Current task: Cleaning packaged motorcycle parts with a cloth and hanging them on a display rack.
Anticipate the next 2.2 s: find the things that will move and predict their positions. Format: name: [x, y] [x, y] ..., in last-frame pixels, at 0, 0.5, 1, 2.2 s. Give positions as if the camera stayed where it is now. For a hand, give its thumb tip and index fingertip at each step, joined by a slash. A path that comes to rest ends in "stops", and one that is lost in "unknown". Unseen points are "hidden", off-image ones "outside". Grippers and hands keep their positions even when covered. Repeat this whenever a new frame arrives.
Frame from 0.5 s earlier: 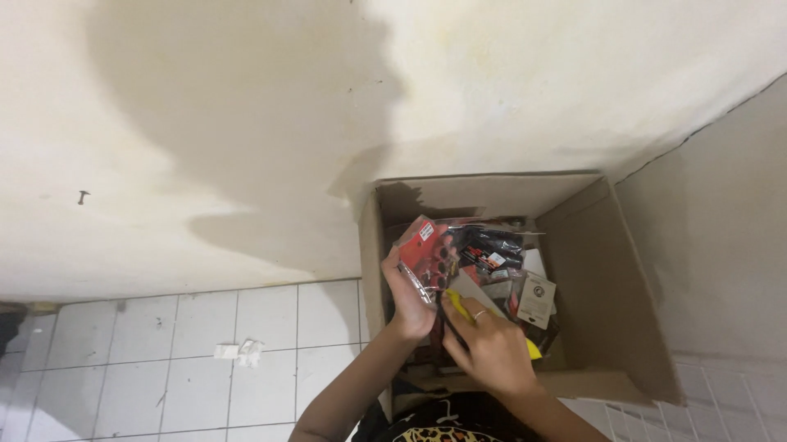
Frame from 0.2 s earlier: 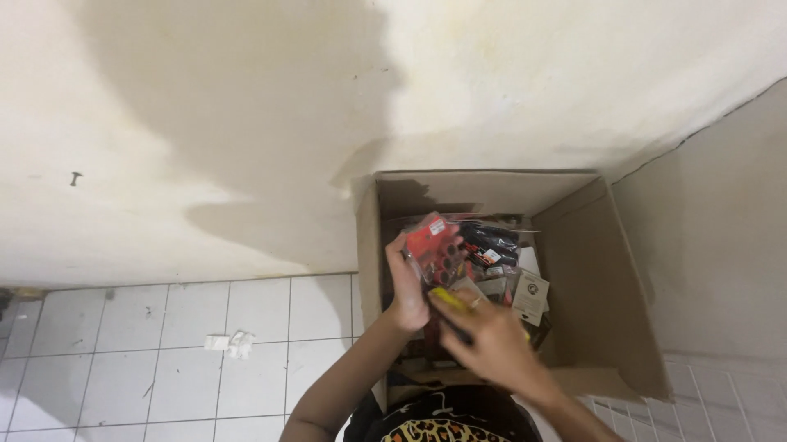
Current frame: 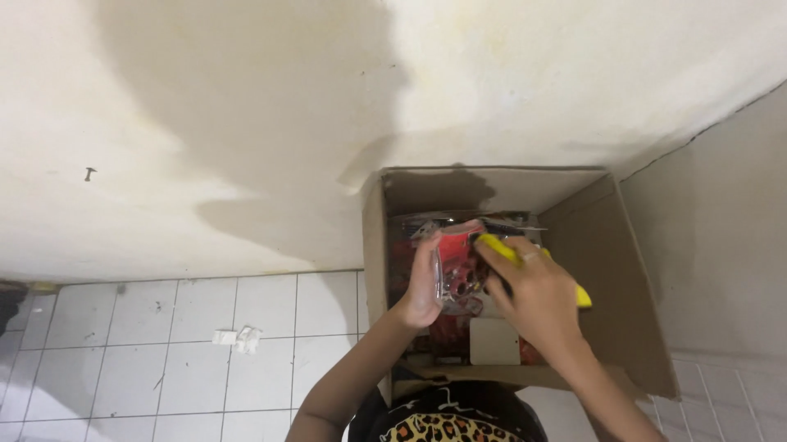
red and clear motorcycle parts package: [460, 266] [444, 255] [453, 255] [460, 268]
yellow and black cleaning sponge: [514, 264] [509, 275] [492, 293] [504, 282]
left hand: [436, 226]/[467, 221] [415, 224]/[457, 210] [419, 224]/[480, 228] [446, 222]/[478, 238]
right hand: [489, 279]/[479, 254] [501, 274]/[488, 252] [471, 301]/[460, 274] [477, 294]/[461, 278]

